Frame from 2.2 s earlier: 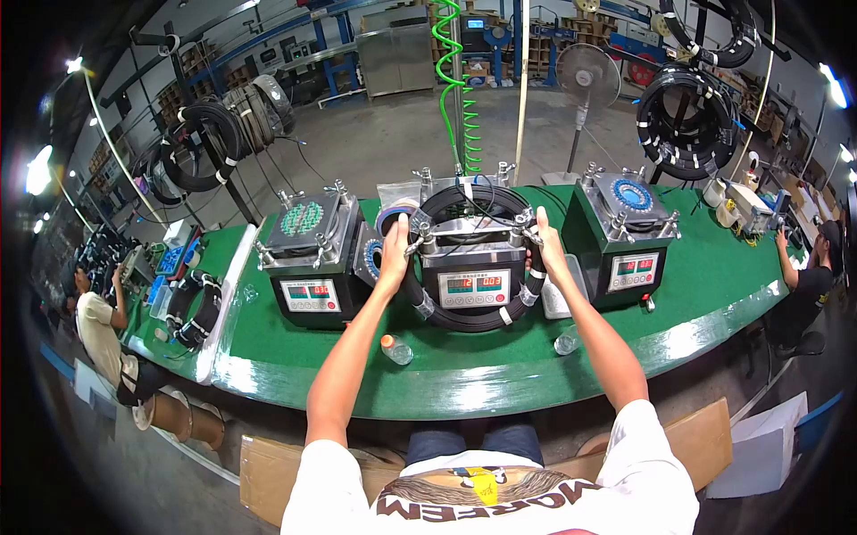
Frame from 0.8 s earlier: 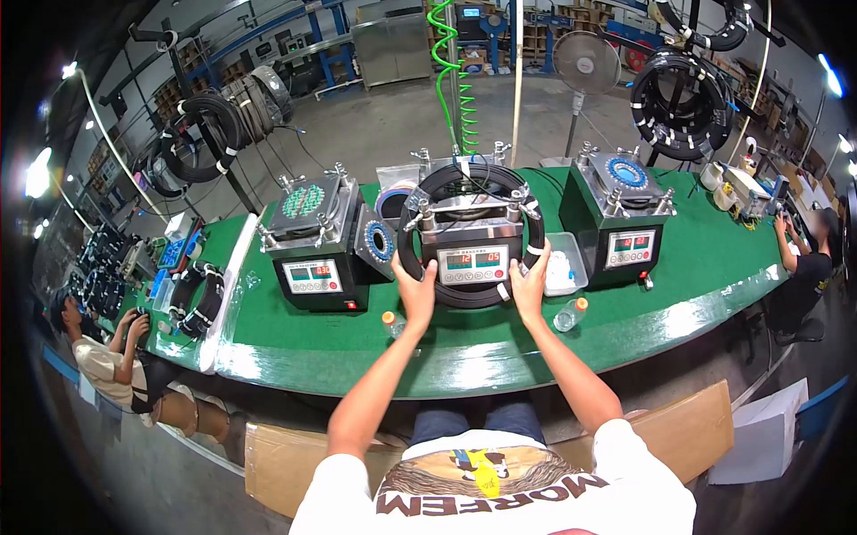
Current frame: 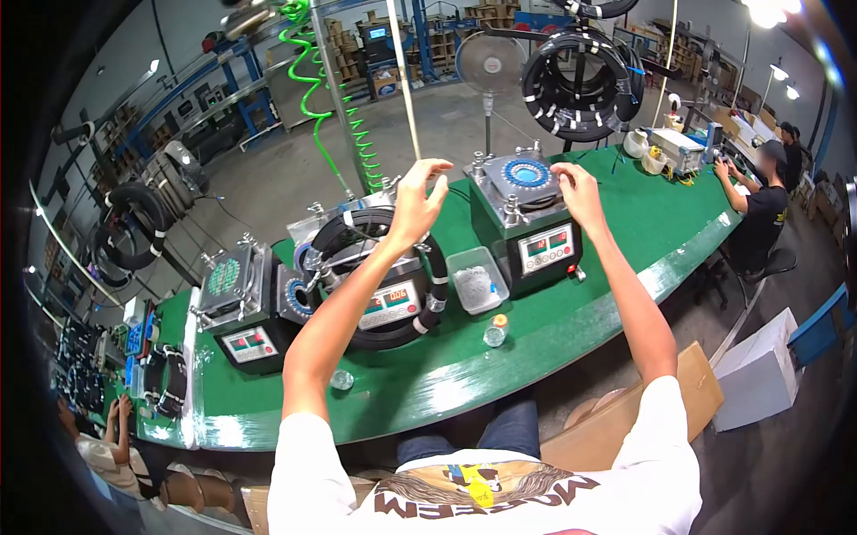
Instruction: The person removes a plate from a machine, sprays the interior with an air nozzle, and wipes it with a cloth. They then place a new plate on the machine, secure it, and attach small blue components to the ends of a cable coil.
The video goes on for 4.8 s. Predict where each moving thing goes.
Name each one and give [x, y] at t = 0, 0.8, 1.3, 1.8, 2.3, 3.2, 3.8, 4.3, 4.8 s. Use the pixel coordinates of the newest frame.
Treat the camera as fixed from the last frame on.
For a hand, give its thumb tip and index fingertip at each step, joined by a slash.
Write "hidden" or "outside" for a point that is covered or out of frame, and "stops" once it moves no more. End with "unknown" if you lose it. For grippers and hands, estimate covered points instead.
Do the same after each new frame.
square metal plate with blue ring: [525, 174] [530, 171] [539, 153] [498, 147] [496, 144] [498, 146] [498, 146] [498, 146] [487, 145]
metal spray nozzle on green coiled hose: [351, 198] [351, 198] [351, 198] [351, 198] [351, 198] [376, 194] [458, 181] [561, 144] [535, 124]
left hand: [445, 179]/[447, 167] [515, 189]/[509, 177] [525, 179]/[515, 155] [482, 166]/[469, 170] [478, 168]/[467, 162] [373, 168]/[362, 164] [429, 140]/[422, 135] [531, 101]/[520, 100] [481, 169]/[465, 157]
right hand: [562, 176]/[555, 168] [544, 166]/[548, 177] [545, 139]/[550, 148] [550, 164]/[544, 164] [555, 162]/[548, 158] [563, 159]/[553, 159] [559, 158]/[549, 158] [548, 156]/[519, 149] [526, 132]/[520, 127]

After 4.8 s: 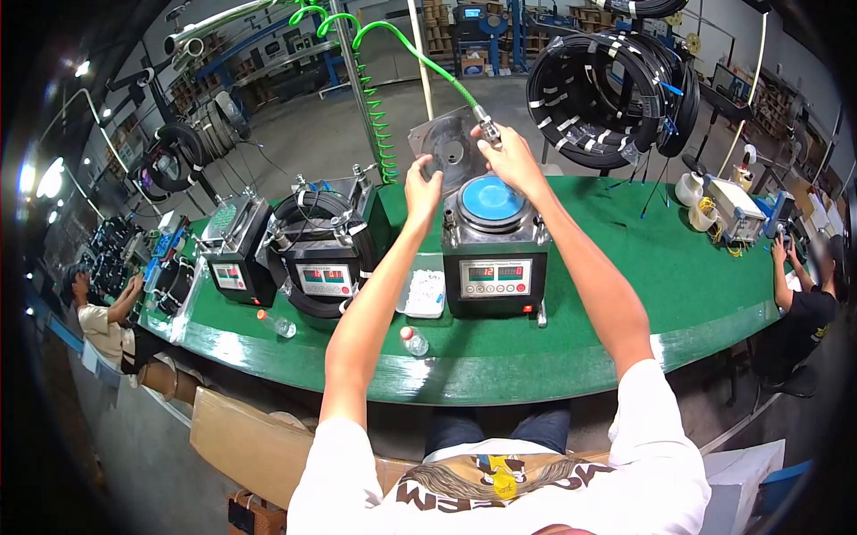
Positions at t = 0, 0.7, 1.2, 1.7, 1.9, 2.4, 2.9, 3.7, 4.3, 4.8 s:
metal spray nozzle on green coiled hose: [491, 134] [505, 146] [493, 122] [520, 120] [532, 129] [525, 140] [532, 133] [543, 143] [423, 201] [410, 179]
blue round polishing pad: [491, 199] [491, 199] [491, 199] [499, 198] [502, 198] [505, 201] [474, 164] [501, 198] [488, 203] [487, 197]
left hand: [438, 175]/[429, 158] [444, 194]/[429, 167] [442, 195]/[427, 174] [493, 209]/[489, 193] [500, 220]/[489, 201] [504, 220]/[500, 202] [463, 172]/[483, 149] [497, 219]/[499, 201] [400, 132]/[416, 141] [387, 129]/[385, 130]
right hand: [481, 142]/[478, 135] [491, 159]/[489, 150] [472, 126]/[469, 116] [502, 123]/[495, 117] [516, 139]/[511, 134] [511, 159]/[507, 153] [520, 148]/[516, 145] [526, 157]/[522, 148] [480, 181]/[472, 173] [505, 187]/[503, 187]

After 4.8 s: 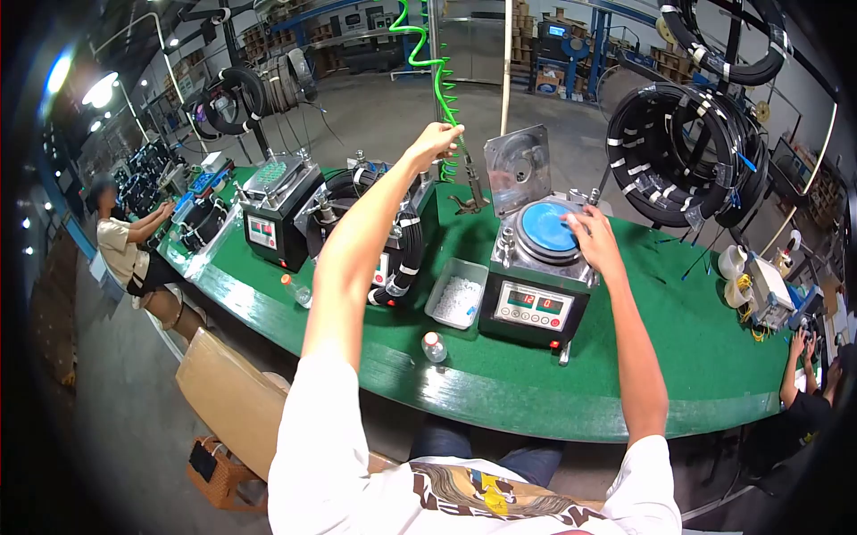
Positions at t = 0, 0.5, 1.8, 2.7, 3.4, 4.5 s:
metal spray nozzle on green coiled hose: [473, 185] [420, 163] [403, 163] stops
small clear bottle with orange cap: [434, 348] [434, 348] [432, 325] [591, 184] [528, 195] [564, 206]
left hand: [463, 129]/[460, 129] [423, 113]/[412, 117] [435, 334]/[439, 300] [559, 197]/[559, 175] [514, 216]/[503, 177] [520, 209]/[499, 182]
right hand: [569, 220]/[566, 219] [570, 218]/[565, 223] [600, 237]/[594, 186] [578, 203]/[595, 179] [543, 218]/[543, 214] [572, 224]/[571, 195]

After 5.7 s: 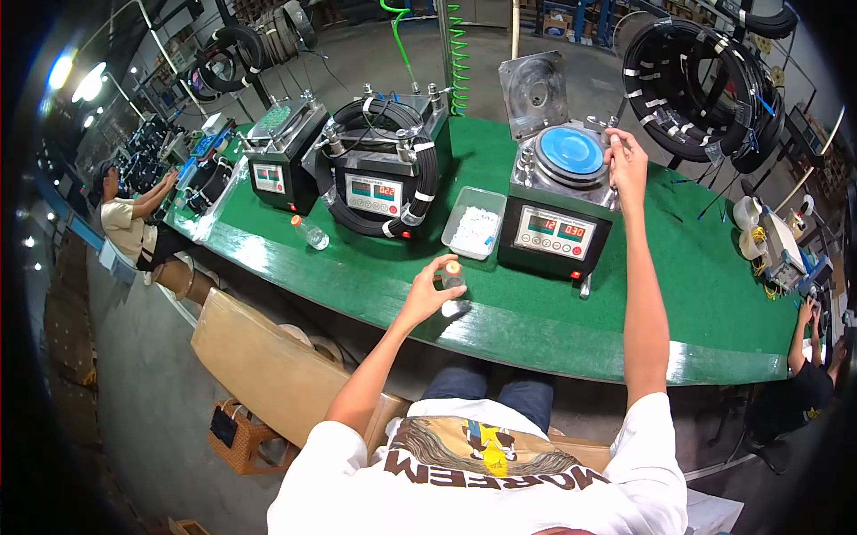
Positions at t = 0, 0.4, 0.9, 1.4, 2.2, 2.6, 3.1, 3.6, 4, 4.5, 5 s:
square metal plate with blue ring: [534, 95] [534, 95] [536, 92] [592, 108] [580, 133] [575, 141] stops
left hand: [464, 289]/[454, 256] [497, 161]/[481, 126] [527, 107]/[521, 102] [545, 122]/[577, 88] [544, 136]/[535, 109] [540, 145]/[528, 109] [531, 181]/[542, 145] [565, 163]/[564, 131] [570, 124]/[567, 108] [563, 117]/[565, 101] [369, 62]/[377, 62]
right hand: [614, 136]/[605, 133] [616, 136]/[608, 133] [606, 140]/[602, 130] [608, 121]/[605, 116] [610, 139]/[622, 125] [603, 150]/[612, 139] [619, 200]/[610, 169] [598, 178]/[602, 157] [598, 130]/[596, 114] [601, 137]/[595, 111] [536, 94]/[523, 78]

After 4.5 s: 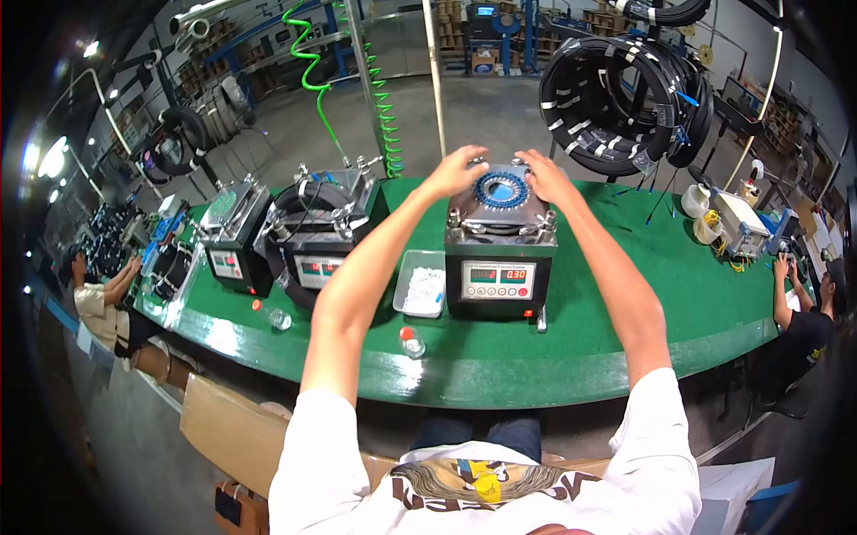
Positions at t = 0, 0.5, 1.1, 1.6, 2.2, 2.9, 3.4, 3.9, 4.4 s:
left hand: [486, 167]/[485, 151] [297, 149]/[305, 147] [269, 179]/[283, 183] [276, 171]/[299, 180] [281, 172]/[303, 182] [265, 210]/[280, 222] [257, 219]/[274, 241] [280, 270]/[265, 257] [281, 273]/[269, 259]
right hand: [527, 177]/[518, 153] [454, 152]/[441, 139] [351, 170]/[350, 175] [360, 161]/[358, 173] [354, 155]/[355, 171] [366, 207]/[362, 230] [378, 221]/[369, 251] [370, 242]/[374, 238] [374, 154]/[378, 158]

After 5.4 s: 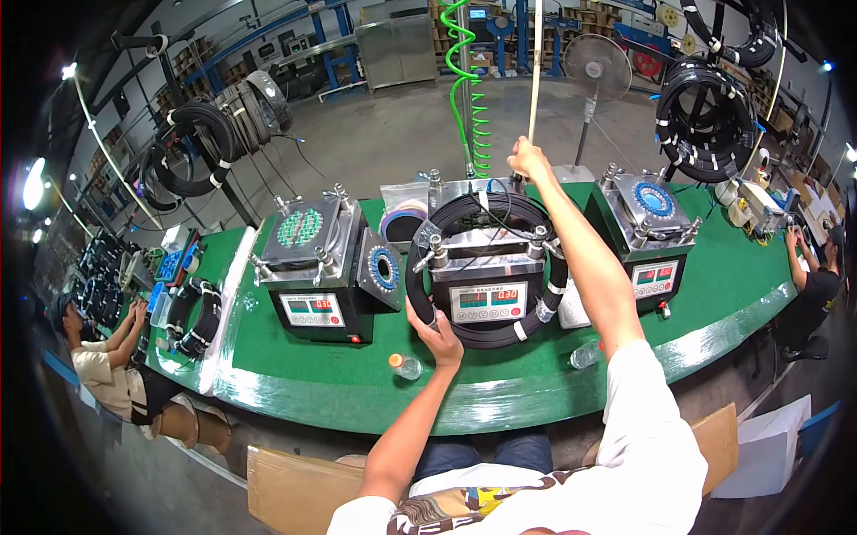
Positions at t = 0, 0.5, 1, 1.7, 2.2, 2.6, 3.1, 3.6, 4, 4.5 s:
left hand: [438, 313]/[409, 296] [439, 312]/[407, 297] [386, 263]/[395, 268] [432, 155]/[428, 175] [437, 160]/[439, 162] [427, 160]/[443, 167] [420, 273]/[421, 257] [424, 269]/[416, 265] [424, 259]/[420, 259] [404, 266]/[392, 255]
right hand: [512, 159]/[519, 150] [516, 174]/[517, 158] [558, 234]/[554, 221] [560, 235]/[557, 221] [560, 235]/[556, 221] [561, 235]/[557, 221] [554, 251]/[564, 232] [554, 282]/[568, 265] [556, 237]/[559, 228] [553, 243]/[559, 250]

